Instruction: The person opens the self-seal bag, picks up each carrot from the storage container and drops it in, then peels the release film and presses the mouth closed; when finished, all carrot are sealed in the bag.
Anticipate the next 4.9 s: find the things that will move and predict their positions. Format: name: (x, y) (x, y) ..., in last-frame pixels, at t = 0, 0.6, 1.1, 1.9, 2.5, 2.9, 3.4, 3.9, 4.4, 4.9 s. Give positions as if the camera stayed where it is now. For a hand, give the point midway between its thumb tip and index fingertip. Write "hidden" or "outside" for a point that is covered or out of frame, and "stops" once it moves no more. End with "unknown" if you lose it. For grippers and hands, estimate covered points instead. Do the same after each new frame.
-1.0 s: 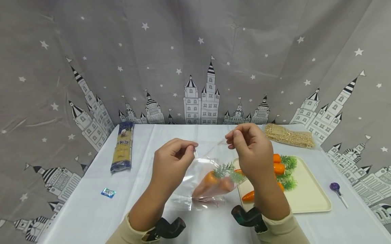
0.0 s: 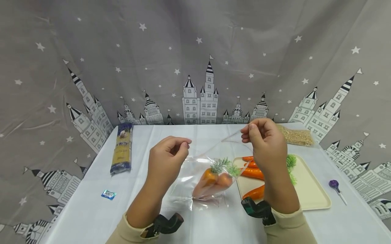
thin release film strip: (232, 136) (238, 135) (241, 135) (246, 137) (249, 137) (252, 137) (259, 137) (268, 137) (271, 139) (276, 137)
right hand: (242, 125) (252, 124) (255, 125) (263, 126) (268, 128) (271, 128) (280, 128) (294, 127) (307, 124) (314, 121)

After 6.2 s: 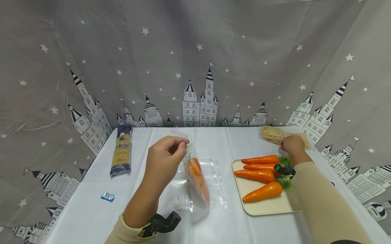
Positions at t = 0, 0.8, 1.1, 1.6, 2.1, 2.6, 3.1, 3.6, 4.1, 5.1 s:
clear self-seal bag with two carrots: (195, 176) (197, 176) (198, 174) (202, 175) (205, 170) (208, 161) (209, 161) (212, 165) (216, 164) (217, 164)
left hand: (179, 143) (181, 143) (185, 145) (187, 147) (179, 138) (175, 135) (172, 134) (173, 135) (175, 139) (178, 142)
right hand: (275, 144) (256, 135) (226, 137) (210, 142) (221, 139) (228, 135) (234, 132) (238, 133) (243, 137) (245, 138)

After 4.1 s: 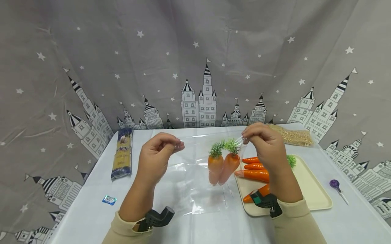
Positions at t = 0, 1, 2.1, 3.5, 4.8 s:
clear self-seal bag with two carrots: (211, 165) (213, 165) (210, 167) (205, 169) (200, 167)
left hand: (170, 141) (173, 143) (175, 141) (177, 144) (174, 142)
right hand: (239, 136) (242, 137) (234, 140) (185, 152) (212, 151)

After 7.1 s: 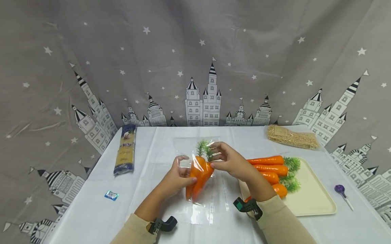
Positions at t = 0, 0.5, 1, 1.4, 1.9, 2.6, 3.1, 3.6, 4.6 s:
clear self-seal bag with two carrots: (197, 169) (192, 165) (186, 161) (179, 151) (176, 141) (171, 142) stops
left hand: (186, 167) (183, 162) (180, 161) (171, 151) (164, 140) (159, 141) (155, 142) (157, 136) (194, 198)
right hand: (202, 155) (193, 162) (187, 158) (181, 149) (177, 139) (177, 141) (178, 144) (185, 143) (201, 184)

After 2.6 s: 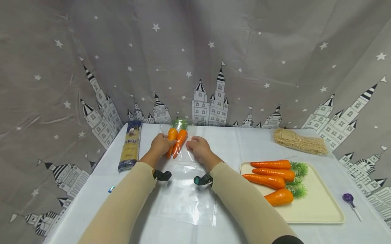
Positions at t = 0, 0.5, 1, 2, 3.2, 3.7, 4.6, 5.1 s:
left hand: (164, 140) (160, 140) (163, 134) (198, 199) (196, 191) stops
right hand: (182, 140) (183, 144) (190, 142) (206, 185) unknown

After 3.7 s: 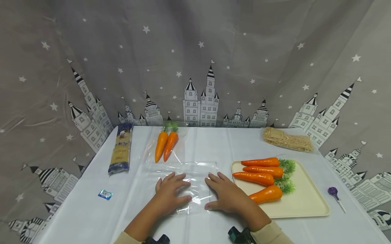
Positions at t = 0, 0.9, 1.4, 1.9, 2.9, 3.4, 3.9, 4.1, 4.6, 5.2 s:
orange toy carrot with green leaves: (266, 195) (266, 195) (266, 195) (266, 196) (264, 196) (265, 193) (264, 186) (260, 185) (240, 189) (224, 192)
right hand: (197, 192) (245, 173) (270, 177) (273, 187) (265, 194) (267, 190) (269, 185) (264, 184) (244, 185) (226, 188)

